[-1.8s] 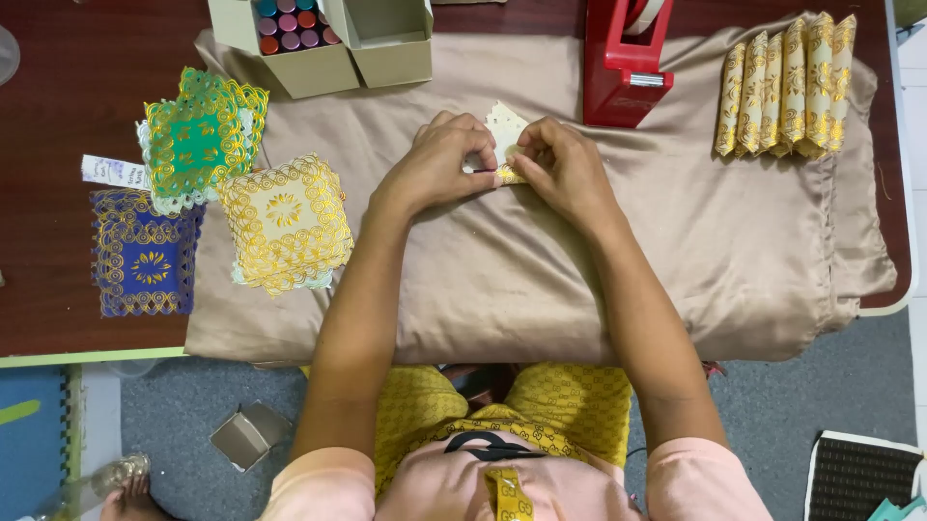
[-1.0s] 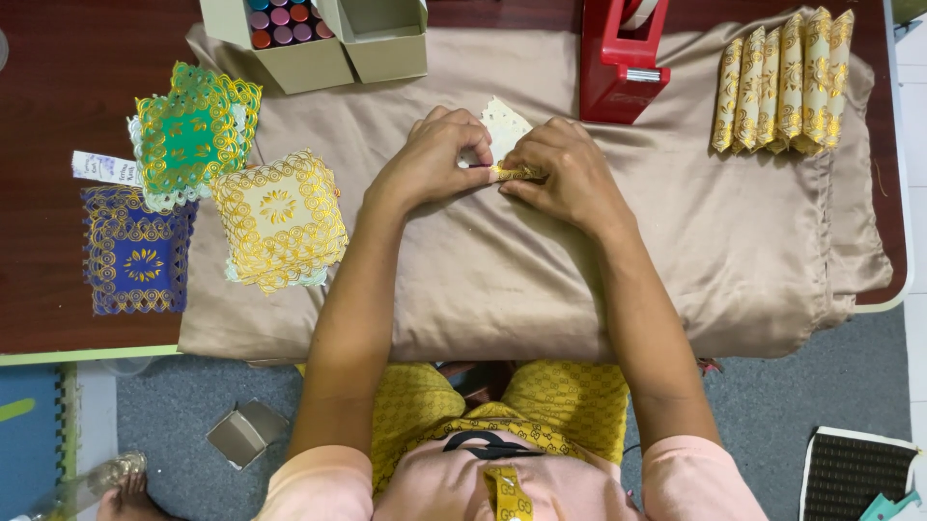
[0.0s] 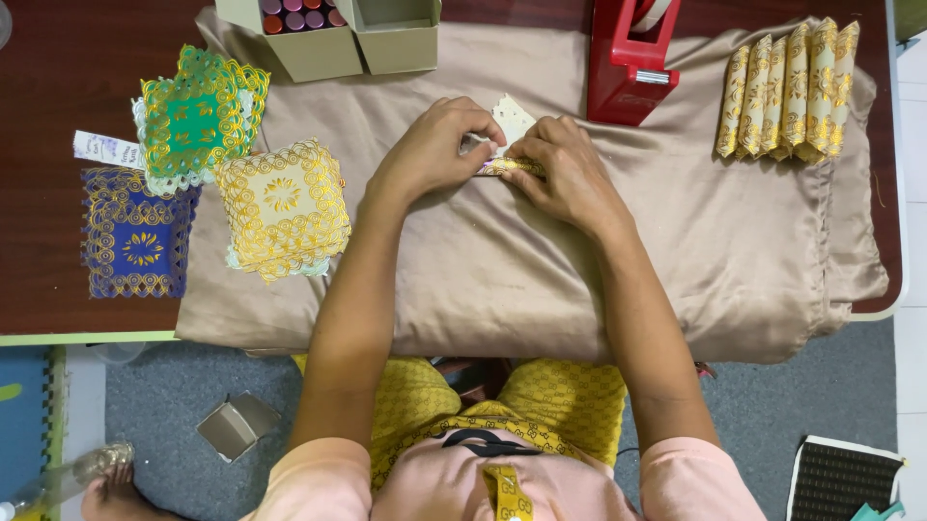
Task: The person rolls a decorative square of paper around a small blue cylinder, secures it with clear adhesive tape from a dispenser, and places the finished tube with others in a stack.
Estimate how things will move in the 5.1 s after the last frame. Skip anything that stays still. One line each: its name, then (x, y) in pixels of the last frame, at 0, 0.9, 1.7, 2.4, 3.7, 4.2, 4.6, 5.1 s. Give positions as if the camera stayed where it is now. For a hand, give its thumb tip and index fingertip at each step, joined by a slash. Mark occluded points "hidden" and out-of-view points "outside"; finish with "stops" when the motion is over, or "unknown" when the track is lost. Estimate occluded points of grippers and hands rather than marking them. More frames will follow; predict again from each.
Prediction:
left hand: (492, 154)/(497, 146) (486, 140)/(502, 148) (498, 151)/(502, 141) (493, 160)/(500, 134) (504, 153)/(501, 140) (503, 153)/(498, 118) (506, 146)/(507, 133) (513, 137)/(517, 131)
right hand: (510, 177)/(512, 161) (508, 164)/(515, 143) (510, 162)/(523, 137) (517, 145)/(521, 133) (523, 129)/(525, 135) (522, 153)/(522, 142) (510, 160)/(520, 138) (514, 139)/(521, 135)

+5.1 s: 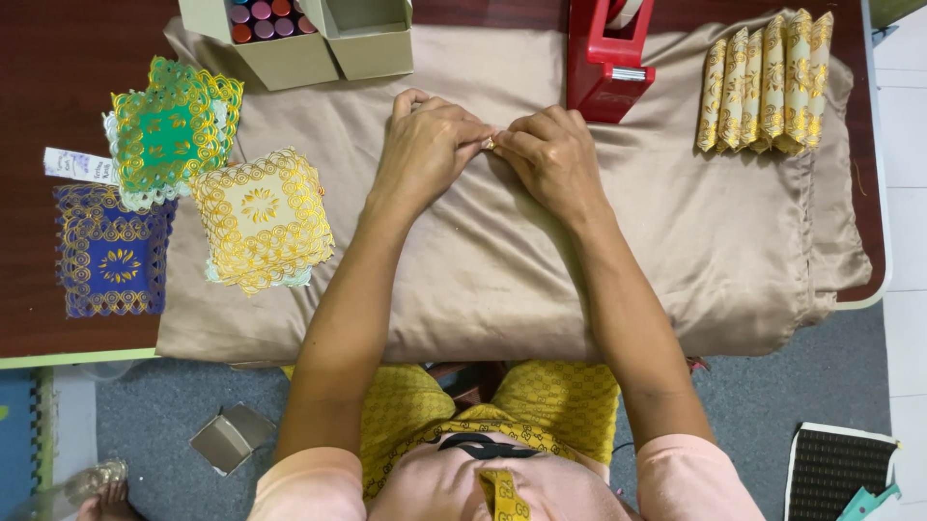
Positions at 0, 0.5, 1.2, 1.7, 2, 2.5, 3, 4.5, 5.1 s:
cream and gold decorative paper wrapped around a small cylinder: (490, 142) (502, 140) (508, 140) (508, 139) (504, 141) (503, 140) (504, 139) (492, 123) (489, 126)
piece of clear adhesive tape: hidden hidden hidden hidden (624, 78) (623, 90) (623, 94) (495, 127) hidden
right hand: (492, 143)/(499, 138) (526, 115)/(544, 102) (630, 59)/(625, 59) (635, 68)/(630, 78) (636, 82)/(638, 99) (619, 99)/(622, 112) (617, 101)/(617, 108) (500, 132)/(512, 84) (497, 132)/(504, 121)

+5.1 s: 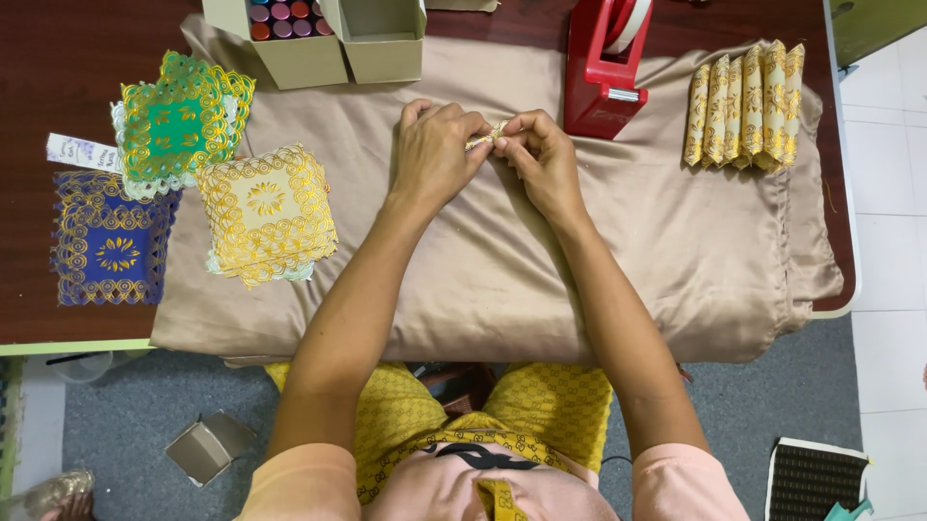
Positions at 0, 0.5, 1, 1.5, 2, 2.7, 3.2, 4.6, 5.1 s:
left hand: (487, 145)/(482, 138) (487, 145)/(484, 137) (488, 147)/(486, 135) (485, 148)/(487, 115) (486, 147)/(483, 119) (491, 146)/(499, 119) (484, 145)/(496, 129) (480, 144)/(488, 133) (483, 140)/(487, 139)
right hand: (499, 139)/(506, 129) (496, 138)/(498, 132) (492, 141)/(488, 131) (505, 148)/(487, 126) (500, 145)/(490, 136) (505, 145)/(495, 128) (502, 145)/(517, 119) (509, 148)/(508, 134) (504, 154)/(500, 142)

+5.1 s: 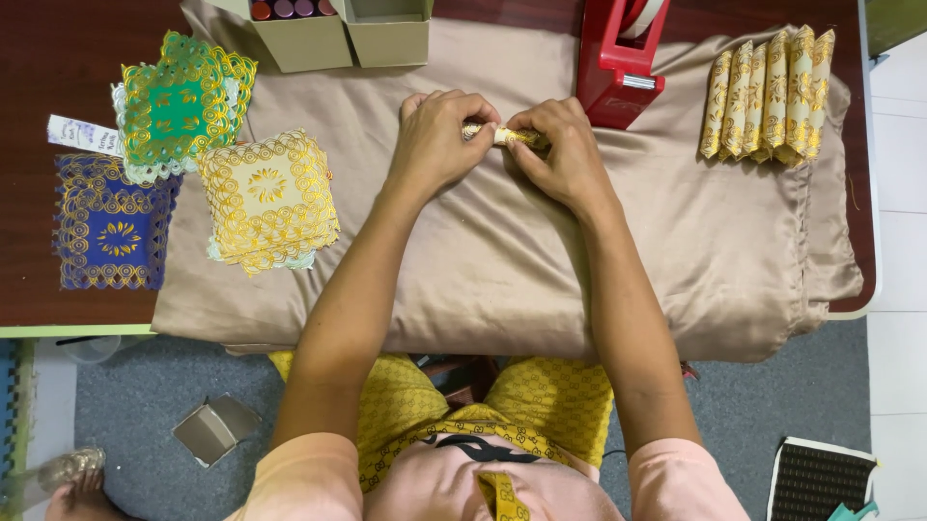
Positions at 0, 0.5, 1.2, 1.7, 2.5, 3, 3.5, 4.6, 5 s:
cream and gold decorative paper wrapped around a small cylinder: (503, 136) (500, 136) (499, 136) (498, 135) (496, 135) (498, 137) (493, 135) (511, 130) (521, 98)
left hand: (491, 129)/(496, 127) (492, 127)/(497, 126) (493, 125)/(497, 127) (492, 126)/(499, 125) (492, 117)/(495, 124) (493, 140)/(499, 126) (496, 138)/(502, 125) (495, 133)/(502, 117) (485, 87)/(482, 74)
right hand: (512, 144)/(508, 131) (510, 113)/(507, 120) (502, 122)/(504, 125) (505, 119)/(510, 124) (500, 121)/(508, 133) (515, 109)/(511, 121) (502, 130)/(502, 131) (516, 142)/(514, 128) (534, 118)/(544, 106)

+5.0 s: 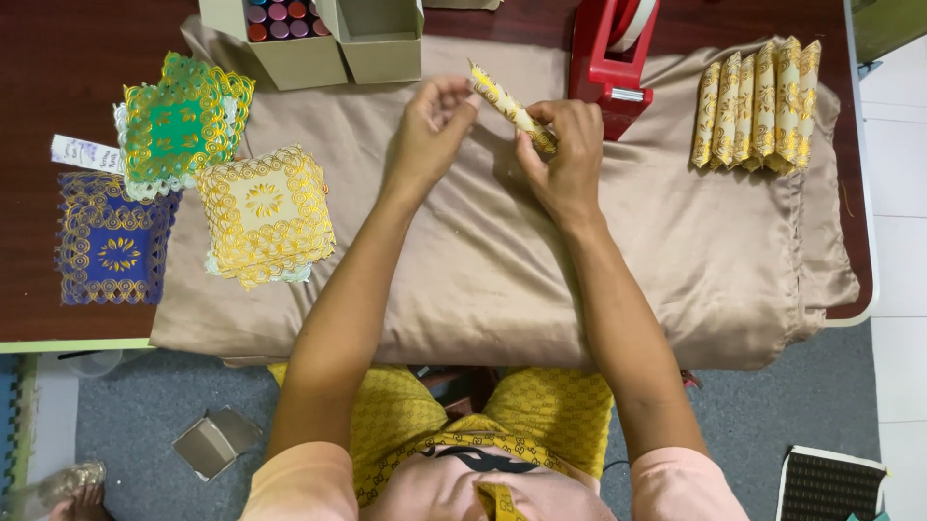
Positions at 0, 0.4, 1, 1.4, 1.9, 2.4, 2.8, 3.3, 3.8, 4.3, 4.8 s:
cream and gold decorative paper wrapped around a small cylinder: (511, 110) (492, 111) (495, 101) stops
left hand: (476, 100)/(473, 87) (484, 98)/(477, 95) (491, 106)/(482, 73) (492, 107)/(481, 73) (486, 101)/(485, 75) (486, 100)/(494, 80) (497, 102)/(497, 80) stops
right hand: (525, 129)/(533, 117) (505, 132)/(519, 125) (505, 134)/(512, 131) (499, 135)/(511, 137) (497, 138)/(508, 134) (497, 138)/(504, 139) stops

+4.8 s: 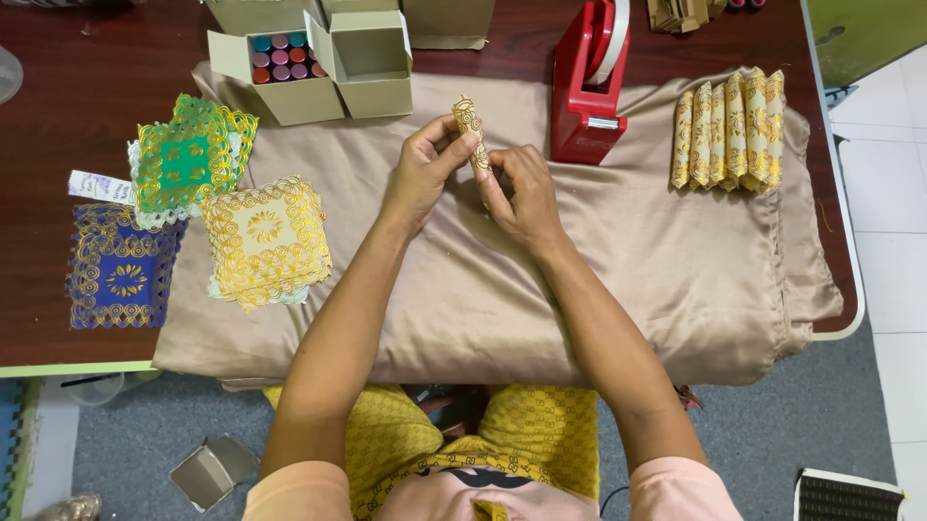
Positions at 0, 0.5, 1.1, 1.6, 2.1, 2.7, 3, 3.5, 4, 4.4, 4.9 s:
left hand: (482, 136)/(480, 115) (481, 137)/(481, 116) (482, 136)/(481, 116) (482, 136)/(480, 114) (479, 132)/(479, 114) (487, 139)/(484, 116) (486, 139)/(483, 119) (485, 140)/(480, 118) (487, 139)/(482, 116) (468, 130)/(463, 110) (459, 126)/(460, 110)
right hand: (478, 170)/(484, 166) (478, 170)/(485, 166) (479, 171)/(484, 165) (479, 170)/(484, 165) (476, 174)/(489, 164) (479, 171)/(490, 163) (477, 171)/(490, 162) (481, 169)/(490, 160) (481, 169)/(490, 158) (499, 166)/(551, 105) (490, 173)/(537, 112)

